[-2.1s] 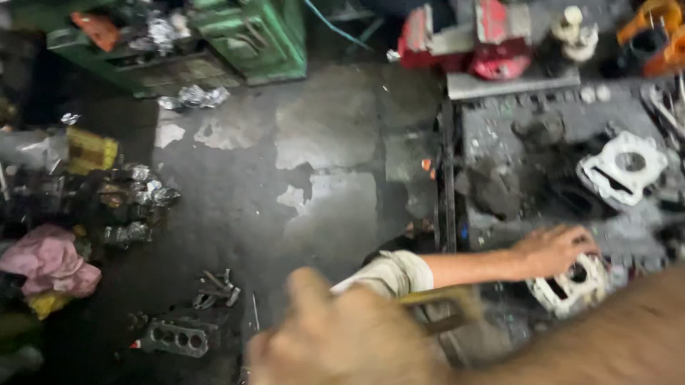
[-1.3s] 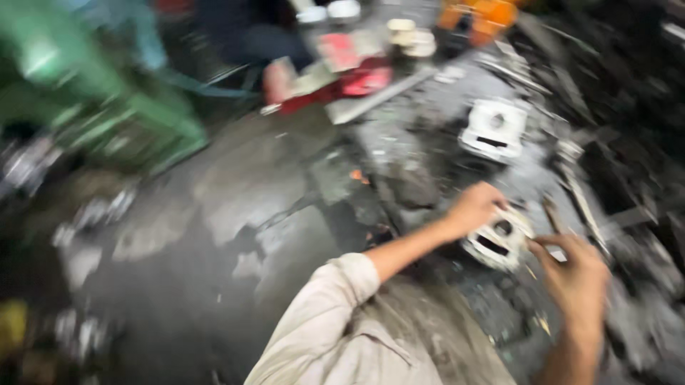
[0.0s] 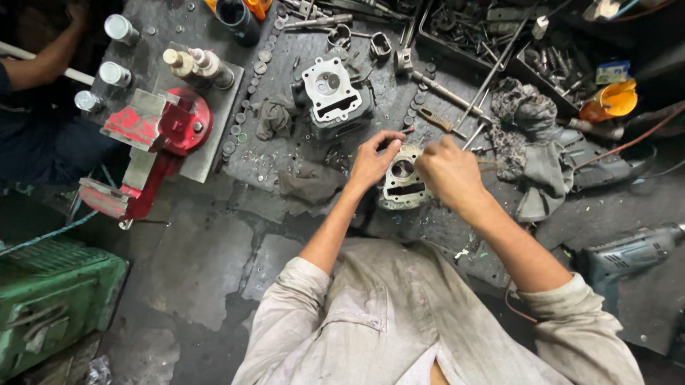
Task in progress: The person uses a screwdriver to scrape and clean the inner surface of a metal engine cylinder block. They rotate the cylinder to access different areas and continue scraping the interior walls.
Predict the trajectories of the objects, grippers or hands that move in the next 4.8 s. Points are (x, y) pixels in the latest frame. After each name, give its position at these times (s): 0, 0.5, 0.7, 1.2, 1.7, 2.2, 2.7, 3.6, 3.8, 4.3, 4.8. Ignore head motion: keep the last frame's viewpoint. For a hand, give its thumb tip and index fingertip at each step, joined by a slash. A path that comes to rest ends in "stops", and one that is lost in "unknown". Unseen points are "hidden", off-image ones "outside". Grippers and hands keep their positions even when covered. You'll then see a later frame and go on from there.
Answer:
beige-stained metal engine cylinder head: (405, 178) (404, 179) (398, 178) (396, 179) (395, 175) stops
yellow-handled scraper blade: (484, 164) (444, 169) (434, 176) (435, 189) (431, 188) (463, 199) (430, 190) (425, 187) (430, 186) (430, 183) (439, 172)
left hand: (399, 142)/(402, 137) (392, 149)/(389, 145) (369, 167)/(363, 164) (380, 149)/(386, 146) (364, 141)/(378, 136) (439, 208)/(438, 194) (510, 327)/(514, 334) outside/(562, 376) outside (480, 285)/(485, 241) (396, 207)/(365, 159)
right hand: (421, 176)/(420, 173) (425, 182)/(425, 170) (434, 182)/(435, 169) (404, 180)/(404, 174) (400, 180)/(401, 174) (404, 180)/(408, 171) (397, 179)/(402, 173) (397, 178)/(399, 171) (402, 175)/(405, 169) stops

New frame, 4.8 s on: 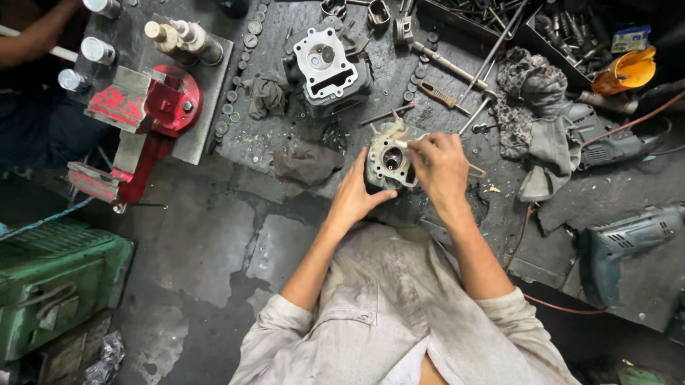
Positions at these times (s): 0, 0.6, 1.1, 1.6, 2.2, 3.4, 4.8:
beige-stained metal engine cylinder head: (392, 160) (391, 157) (395, 158) (399, 156) (401, 155) (398, 156) (421, 133)
yellow-handled scraper blade: (441, 158) (438, 153) (459, 166) (451, 160) (457, 157) (457, 156) (461, 181)
left hand: (396, 194)/(363, 144) (396, 191)/(369, 147) (396, 189)/(369, 144) (394, 189)/(363, 144) (395, 189)/(363, 144) (392, 190)/(363, 144) (415, 169)/(383, 116)
right hand: (404, 158)/(406, 152) (399, 159)/(400, 152) (414, 158)/(411, 152) (416, 166)/(419, 158) (420, 162)/(423, 153) (422, 163)/(427, 155) (429, 172)/(434, 166)

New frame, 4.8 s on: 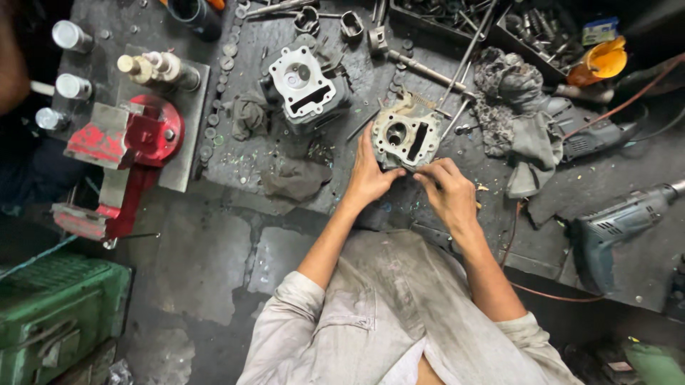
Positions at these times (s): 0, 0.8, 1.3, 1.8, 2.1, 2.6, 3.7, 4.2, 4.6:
yellow-handled scraper blade: (449, 182) (448, 147) (462, 148) (446, 151) (448, 141) (450, 141) (459, 139) (454, 147) (454, 148)
right hand: (417, 175)/(422, 168) (424, 143)/(430, 135) (420, 146)/(426, 138) (420, 147)/(424, 137) (426, 135)/(431, 128) (427, 137)/(434, 128) (433, 148)/(438, 137) (433, 147)/(438, 136) (430, 154)/(435, 144)

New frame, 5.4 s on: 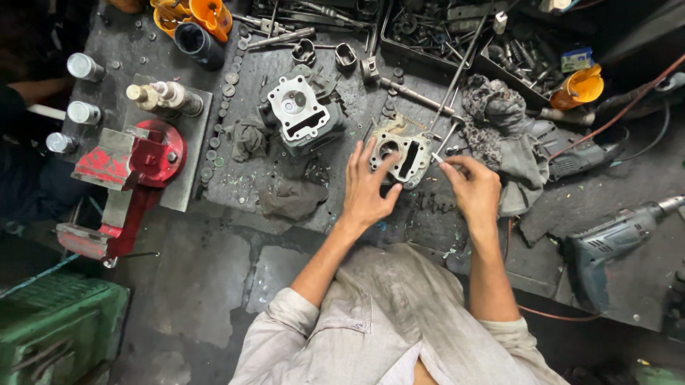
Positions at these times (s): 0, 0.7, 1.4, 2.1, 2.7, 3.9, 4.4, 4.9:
yellow-handled scraper blade: (456, 173) (452, 193) (450, 184) (438, 197) (453, 204) (454, 144) (447, 146) (428, 155)
left hand: (399, 185)/(388, 153) (394, 178)/(405, 174) (395, 182)/(373, 143) (401, 182)/(382, 143) stops
right hand: (442, 166)/(448, 160) (445, 185)/(450, 179) (426, 170)/(428, 165) (424, 178)/(423, 174) (429, 178)/(432, 173) (435, 161)/(435, 153) (428, 160)/(429, 150) (414, 155)/(418, 147)

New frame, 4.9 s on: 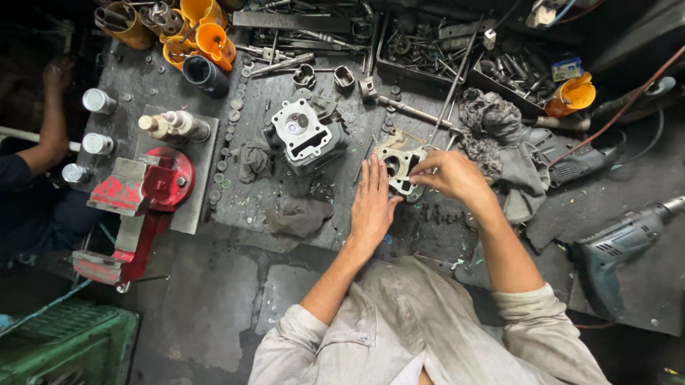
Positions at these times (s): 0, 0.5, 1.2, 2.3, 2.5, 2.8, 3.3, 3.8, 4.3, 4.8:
beige-stained metal engine cylinder head: (399, 168) (401, 166) (400, 173) (427, 213) (427, 213) (427, 213) (398, 210) (394, 225) (394, 207) (406, 207)
yellow-handled scraper blade: (428, 173) (428, 175) (434, 164) (391, 143) (384, 139) (349, 150) stops
green-handled screwdriver: outside outside outside outside outside outside (668, 192) (602, 225) (536, 258) (437, 198)
left hand: (401, 199)/(381, 161) (403, 198)/(380, 160) (395, 206)/(367, 163) (368, 151)/(371, 145) (361, 156)/(364, 139) (379, 185)/(385, 172) (396, 200)/(404, 188) (399, 195)/(400, 180) (378, 187)/(376, 178) (400, 233)/(373, 196)
right hand: (413, 173)/(417, 165) (411, 176)/(413, 169) (418, 171)/(427, 154) (404, 211)/(398, 199) (468, 200)/(464, 193) (633, 146)/(634, 142) outside outside (595, 271)/(539, 269) (450, 184)/(442, 207)

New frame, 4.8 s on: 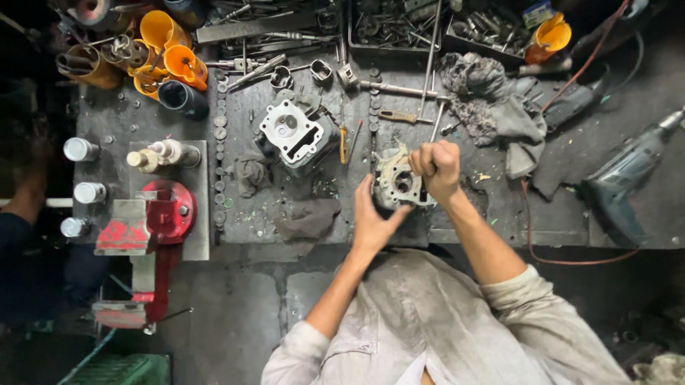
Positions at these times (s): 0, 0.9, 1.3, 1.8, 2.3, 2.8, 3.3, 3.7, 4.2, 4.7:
green-handled screwdriver: (430, 166) (461, 151) (454, 158) (401, 154) (392, 164) (437, 200) (424, 172) (386, 152) (445, 159) (483, 140)
left hand: (403, 208)/(369, 179) (421, 203)/(377, 158) (421, 205)/(369, 165) (413, 203)/(362, 174) (408, 201)/(357, 176) (409, 207)/(358, 169) (411, 213)/(366, 159) (414, 213)/(371, 164) (418, 212)/(376, 159) (423, 210)/(379, 165)
right hand: (440, 149)/(438, 174) (485, 141)/(473, 161) (467, 134)/(462, 157) (372, 146)/(394, 154) (380, 155)/(381, 162) (449, 195)/(447, 198) (431, 151)/(430, 159) (372, 135)/(396, 147) (466, 153)/(461, 172) (485, 152)/(473, 171)

